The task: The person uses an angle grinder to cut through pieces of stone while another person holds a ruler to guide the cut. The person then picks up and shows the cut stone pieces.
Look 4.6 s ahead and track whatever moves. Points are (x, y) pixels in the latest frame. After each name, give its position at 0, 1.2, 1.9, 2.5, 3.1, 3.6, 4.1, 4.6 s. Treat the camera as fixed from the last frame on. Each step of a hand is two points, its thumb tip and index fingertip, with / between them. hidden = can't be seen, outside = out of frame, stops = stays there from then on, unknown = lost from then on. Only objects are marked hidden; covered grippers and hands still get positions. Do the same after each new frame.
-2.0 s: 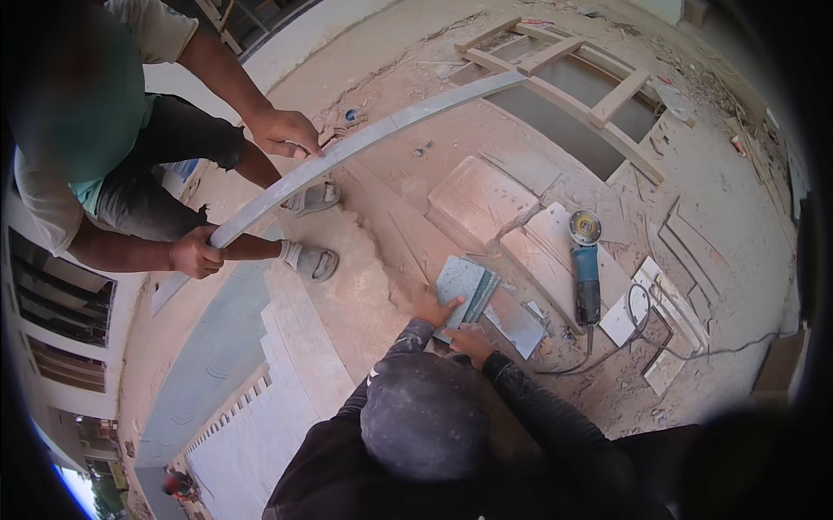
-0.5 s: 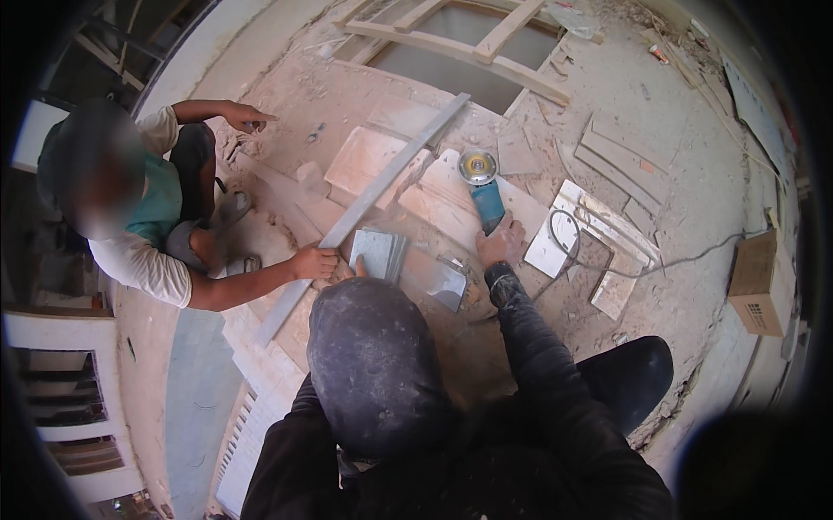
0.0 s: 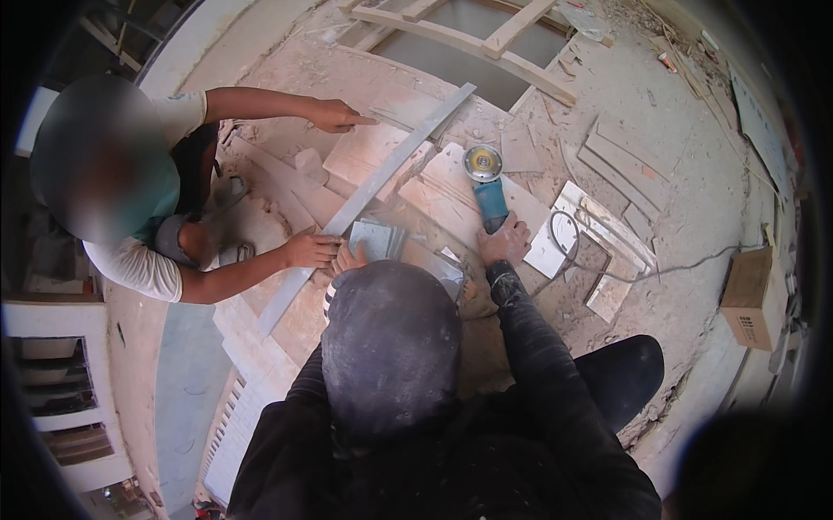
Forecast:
teal angle grinder: (491, 196) (497, 204) (497, 203) (492, 204) (482, 193) (476, 173) (484, 168) (469, 162)
long gray stone strip: (361, 199) (356, 203) (360, 197) (358, 197) (346, 211) stops
left hand: (381, 259)/(358, 236) (414, 183)/(395, 165) (452, 137)/(438, 119) (450, 149)/(436, 134) (481, 260)/(460, 221) (459, 252)/(449, 205) (461, 253)/(457, 250) (455, 239)/(448, 248)
right hand: (483, 231)/(514, 213) (489, 234)/(518, 217) (489, 237)/(518, 218) (485, 235)/(514, 220) (472, 217)/(478, 216) (460, 198)/(462, 197) (458, 195)/(471, 192) (446, 192)/(464, 188)

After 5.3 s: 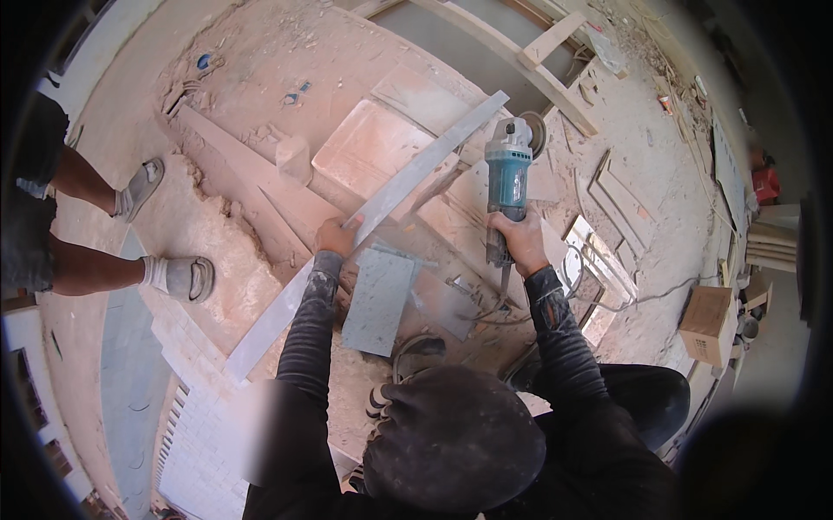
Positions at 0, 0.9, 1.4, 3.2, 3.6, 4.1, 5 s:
teal angle grinder: (508, 179) (500, 183) (447, 192) (334, 215) (340, 216) (339, 214) (311, 197)
long gray stone strip: (359, 226) (323, 218) (304, 250) (305, 239) (311, 244) (311, 244) (288, 223)
left hand: (363, 217)/(349, 228) (313, 220)/(304, 240) (301, 242)/(291, 256) (305, 253)/(285, 239) (360, 266)/(352, 260) (348, 264)/(331, 254) (293, 232)/(274, 216)
right hand: (491, 217)/(501, 209) (486, 225)/(495, 213) (443, 241)/(452, 219) (349, 252)/(360, 223) (357, 256)/(369, 225) (358, 251)/(369, 225) (327, 229)/(339, 201)

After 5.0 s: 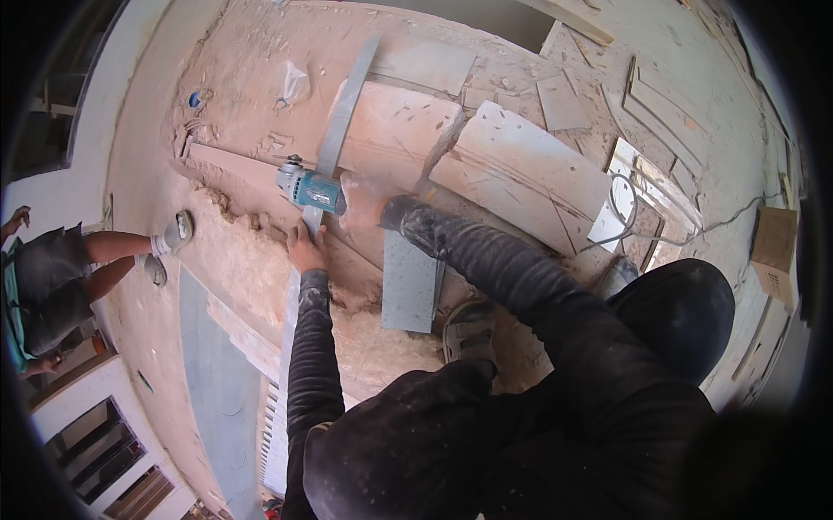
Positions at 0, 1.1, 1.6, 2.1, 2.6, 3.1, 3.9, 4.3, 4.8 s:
teal angle grinder: (320, 192) (320, 187) (320, 187) (321, 185) (323, 186) (329, 189) (342, 190) stops
right hand: (344, 219)/(350, 187) (342, 215)/(349, 184) (343, 214)/(349, 183) (343, 213)/(350, 181) (344, 215)/(352, 182) (351, 218)/(358, 186) (364, 221)/(371, 187) stops

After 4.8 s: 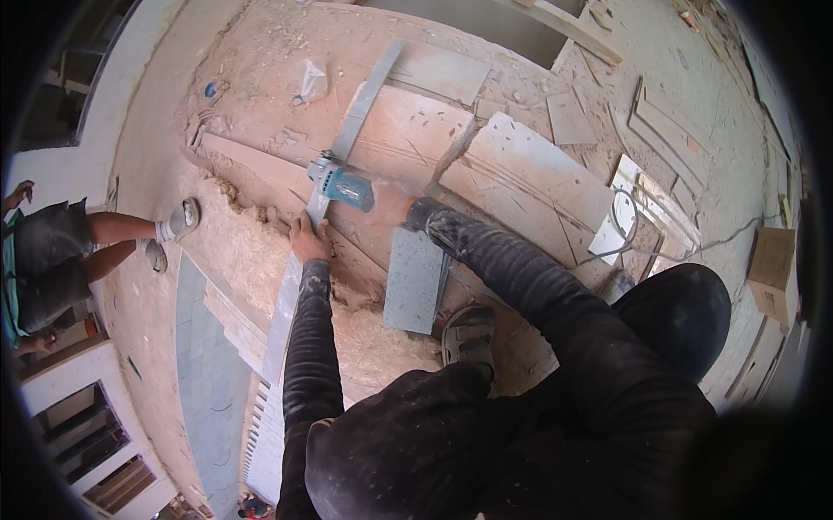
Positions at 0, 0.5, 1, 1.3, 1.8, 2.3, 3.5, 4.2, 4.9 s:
teal angle grinder: (349, 188) (340, 185) (336, 183) (341, 184) (351, 188) (346, 184) (341, 182) (348, 184) (383, 176)
long gray stone strip: (314, 216) (314, 214) (314, 215) (315, 215) (315, 214) (315, 215) (315, 215) (315, 215) (297, 274)
right hand: (368, 220)/(377, 189) (360, 214)/(369, 183) (356, 212)/(366, 182) (361, 215)/(370, 184) (370, 220)/(380, 188) (364, 215)/(373, 185) (358, 214)/(370, 183) (364, 217)/(375, 188) (402, 221)/(422, 186)

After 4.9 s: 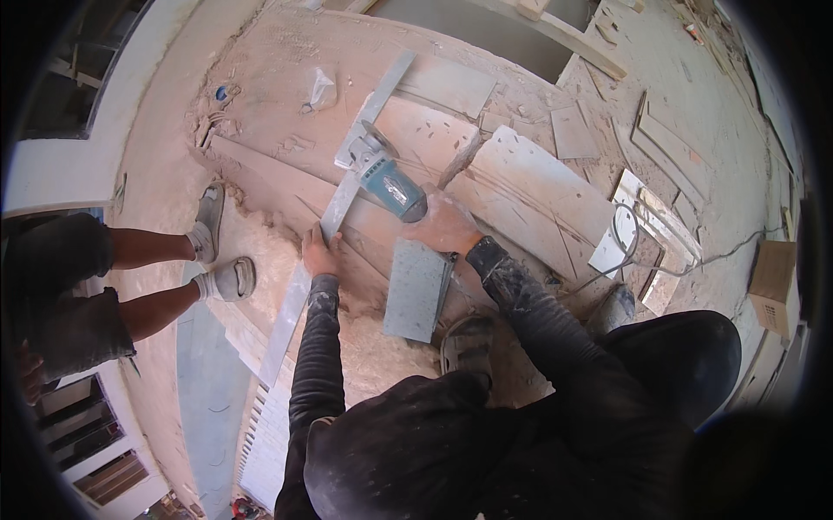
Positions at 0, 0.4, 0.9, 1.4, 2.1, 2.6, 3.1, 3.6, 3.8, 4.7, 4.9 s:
teal angle grinder: (391, 185) (477, 155) (480, 157) (476, 162) (477, 150) (509, 152) (494, 150) (490, 146) (511, 147) stops
long gray stone strip: (302, 277) (321, 272) (323, 274) (327, 271) (307, 296) stops
short gray stone strip: (381, 97) (381, 97) (381, 97) (381, 97) (381, 97) (381, 97) (381, 97) (381, 97) (381, 97) (383, 180) (375, 177)
left hand: (341, 233)/(319, 222) (365, 234)/(345, 217) (366, 231)/(346, 214) (366, 230)/(346, 214) (497, 247)/(485, 227) (522, 247)/(518, 231) (498, 244)/(494, 221) (432, 291)/(429, 281) (438, 289)/(435, 279) (396, 186)/(390, 164) (395, 187)/(393, 168)
right hand: (407, 230)/(428, 196) (477, 198)/(496, 174) (481, 201)/(500, 176) (478, 204)/(496, 181) (473, 190)/(484, 177) (501, 182)/(509, 173) (489, 183)/(501, 167) (484, 175)/(495, 169) (498, 181)/(507, 174) (506, 189)/(517, 183) (506, 190)/(516, 183)

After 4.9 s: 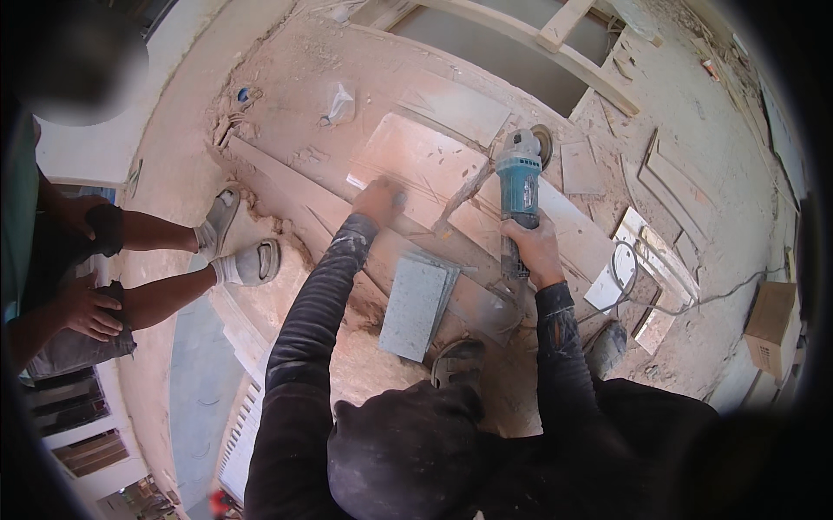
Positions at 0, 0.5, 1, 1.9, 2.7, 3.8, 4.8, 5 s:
teal angle grinder: (521, 188) (525, 198) (522, 189) (521, 194) (522, 191) (524, 194) (542, 196) (542, 194)
short gray stone strip: (387, 201) (383, 211) (379, 221) (376, 225) (370, 226) (379, 220) (417, 204) (403, 208)
left hand: (404, 209)/(404, 191) (405, 211)/(404, 195) (372, 246)/(354, 214) (350, 259)/(334, 241) (345, 259)/(328, 240) (355, 247)/(340, 228) (397, 210)/(397, 194) (377, 230)/(367, 191)
right hand: (510, 226)/(521, 219) (512, 227)/(522, 216) (506, 224)/(517, 223) (506, 229)/(517, 222) (507, 226)/(520, 223) (511, 228)/(522, 222) (530, 229)/(543, 221) (532, 226)/(541, 222)

